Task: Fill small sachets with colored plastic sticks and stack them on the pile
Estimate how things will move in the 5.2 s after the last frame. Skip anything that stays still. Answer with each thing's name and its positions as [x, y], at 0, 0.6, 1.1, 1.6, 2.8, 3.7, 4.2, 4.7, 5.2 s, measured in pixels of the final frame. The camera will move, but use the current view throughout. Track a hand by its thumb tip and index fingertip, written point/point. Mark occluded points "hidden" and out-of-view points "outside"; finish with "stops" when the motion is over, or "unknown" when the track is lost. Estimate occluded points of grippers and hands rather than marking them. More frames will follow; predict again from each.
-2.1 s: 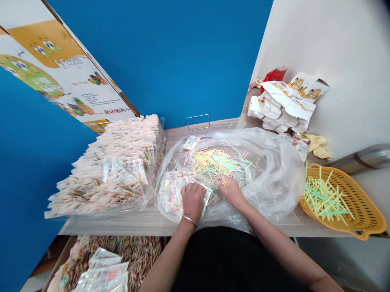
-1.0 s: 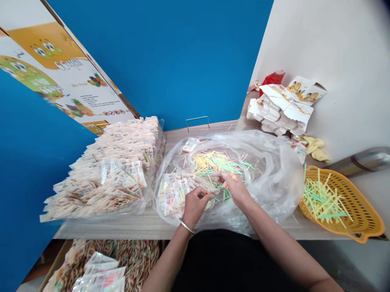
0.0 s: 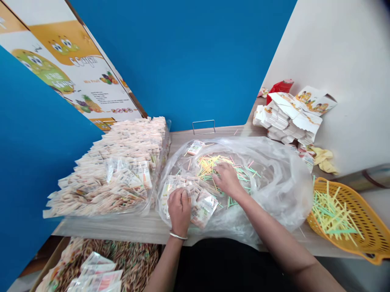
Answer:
small clear sachet: hidden hidden hidden hidden [206, 201] [214, 199] [220, 196] [216, 196] [178, 190]
bunch of colored plastic sticks: hidden [209, 163] [216, 177] [226, 185] [226, 189] [230, 194] [228, 189] [224, 193] hidden
left hand: [187, 193]/[189, 190] [185, 194]/[187, 188] [211, 185]/[205, 173] [205, 179]/[218, 177] [208, 203]/[208, 203] [208, 198]/[201, 185] [224, 204]/[215, 209] [219, 196]/[224, 201] [183, 196]/[185, 190]
right hand: [212, 174]/[212, 170] [209, 168]/[209, 163] [214, 181]/[215, 186] [217, 182]/[217, 196] [217, 190]/[216, 192] [220, 195]/[222, 202] [229, 172]/[214, 180] [215, 190]/[208, 191] [217, 175]/[218, 169]

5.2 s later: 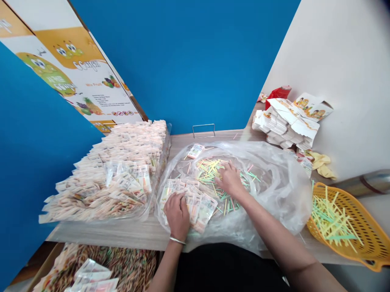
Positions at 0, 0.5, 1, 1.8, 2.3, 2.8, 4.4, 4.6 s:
bunch of colored plastic sticks: hidden hidden [217, 167] [217, 186] [226, 193] [251, 176] [242, 182] [236, 191]
left hand: [183, 200]/[185, 194] [185, 200]/[187, 194] [185, 200]/[186, 194] [214, 182]/[219, 178] [212, 184]/[222, 182] [217, 195]/[217, 188] [220, 183]/[224, 184] [217, 181]/[231, 181]
right hand: [217, 179]/[218, 173] [211, 180]/[211, 172] [210, 179]/[210, 171] [210, 189]/[212, 196] [217, 187]/[216, 191] [240, 173]/[232, 173] [235, 178]/[227, 176] [226, 184]/[225, 192]

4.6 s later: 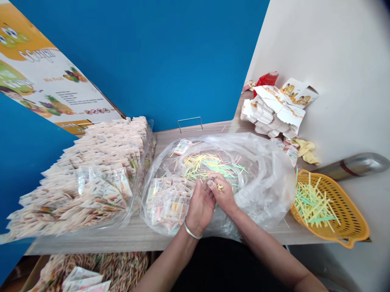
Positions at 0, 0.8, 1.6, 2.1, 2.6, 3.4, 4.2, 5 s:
small clear sachet: hidden [194, 204] [206, 197] [206, 193] [206, 195] [203, 193] [164, 198] hidden
bunch of colored plastic sticks: [220, 187] [218, 182] [216, 197] [215, 185] [212, 191] [210, 190] hidden hidden
left hand: [200, 179]/[215, 177] [197, 214]/[195, 206] [207, 199]/[205, 197] [212, 202]/[204, 206] [209, 200]/[205, 205] [202, 195]/[208, 192] [172, 200]/[165, 195] [168, 154]/[168, 147]
right hand: [210, 181]/[210, 189] [208, 181]/[205, 186] [216, 196]/[214, 198] [215, 169]/[203, 176] [208, 174]/[200, 185] [198, 191]/[193, 184] [191, 162]/[192, 163] [177, 153]/[174, 150]

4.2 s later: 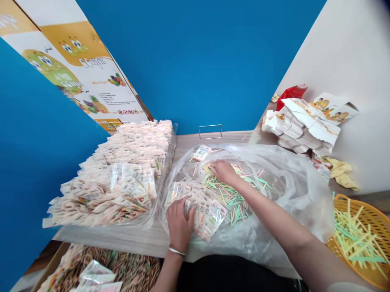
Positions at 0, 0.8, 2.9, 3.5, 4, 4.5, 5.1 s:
large clear plastic bag: [253, 201] [251, 194] [260, 198] [259, 193] [255, 195] [250, 190] [247, 190]
bunch of colored plastic sticks: hidden hidden hidden hidden [211, 161] [215, 159] [238, 190]
left hand: [193, 206]/[186, 199] [189, 159]/[189, 151] [198, 161]/[198, 158] [203, 161]/[196, 155] [197, 152]/[193, 154] [199, 155]/[186, 143] [219, 178]/[233, 179]
right hand: [213, 169]/[213, 170] [198, 158]/[195, 155] [223, 153]/[218, 150] [227, 154]/[226, 149] [211, 164]/[215, 163] [217, 162]/[215, 162] [227, 183]/[229, 192]

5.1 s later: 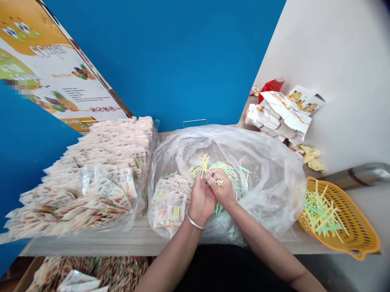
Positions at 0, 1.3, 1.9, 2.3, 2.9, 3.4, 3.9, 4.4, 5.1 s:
small clear sachet: hidden [212, 205] [215, 200] [214, 203] [212, 204] [212, 204] [210, 201] [179, 198] [169, 196]
bunch of colored plastic sticks: [219, 182] [223, 205] [226, 194] [219, 195] [218, 203] [217, 201] [219, 194] hidden hidden
left hand: [201, 173]/[214, 172] [213, 204]/[212, 195] [214, 206]/[206, 211] [218, 212]/[210, 212] [215, 210]/[209, 212] [212, 209]/[207, 211] [208, 204]/[212, 209] [176, 203]/[182, 205] [164, 192]/[166, 189]
right hand: [208, 176]/[210, 185] [223, 205]/[216, 205] [226, 177]/[212, 185] [219, 177]/[205, 187] [214, 186]/[202, 196] [217, 183]/[204, 193] [208, 192]/[203, 197] [223, 187]/[219, 175] [213, 178]/[211, 172]

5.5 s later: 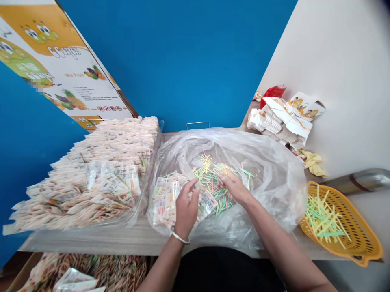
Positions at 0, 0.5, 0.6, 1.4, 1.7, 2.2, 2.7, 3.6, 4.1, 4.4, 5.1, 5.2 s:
small clear sachet: hidden hidden hidden hidden hidden hidden hidden [209, 201] [213, 197] [217, 200] [219, 195] [218, 192]
bunch of colored plastic sticks: [224, 173] [233, 181] [229, 186] [233, 181] [225, 182] [232, 181] [236, 183] [233, 190] [223, 197] [222, 197] [222, 193] [221, 190]
left hand: [199, 189]/[198, 179] [210, 177]/[224, 177] [213, 177]/[228, 177] [222, 178]/[223, 178] [235, 184]/[222, 169] [231, 183]/[232, 182] [219, 176]/[224, 180] [209, 199]/[206, 203] [211, 196]/[208, 192] [217, 204]/[216, 203] [222, 200]/[217, 206] [220, 198]/[220, 204]
right hand: [221, 175]/[220, 182] [224, 178]/[222, 189] [220, 181]/[219, 187] [227, 176]/[220, 168] [220, 179]/[219, 182] [235, 170]/[222, 170] [231, 175]/[221, 170] [224, 186]/[220, 187] [220, 199]/[218, 198] [221, 199]/[220, 199] [221, 178]/[210, 185] [220, 179]/[209, 186]

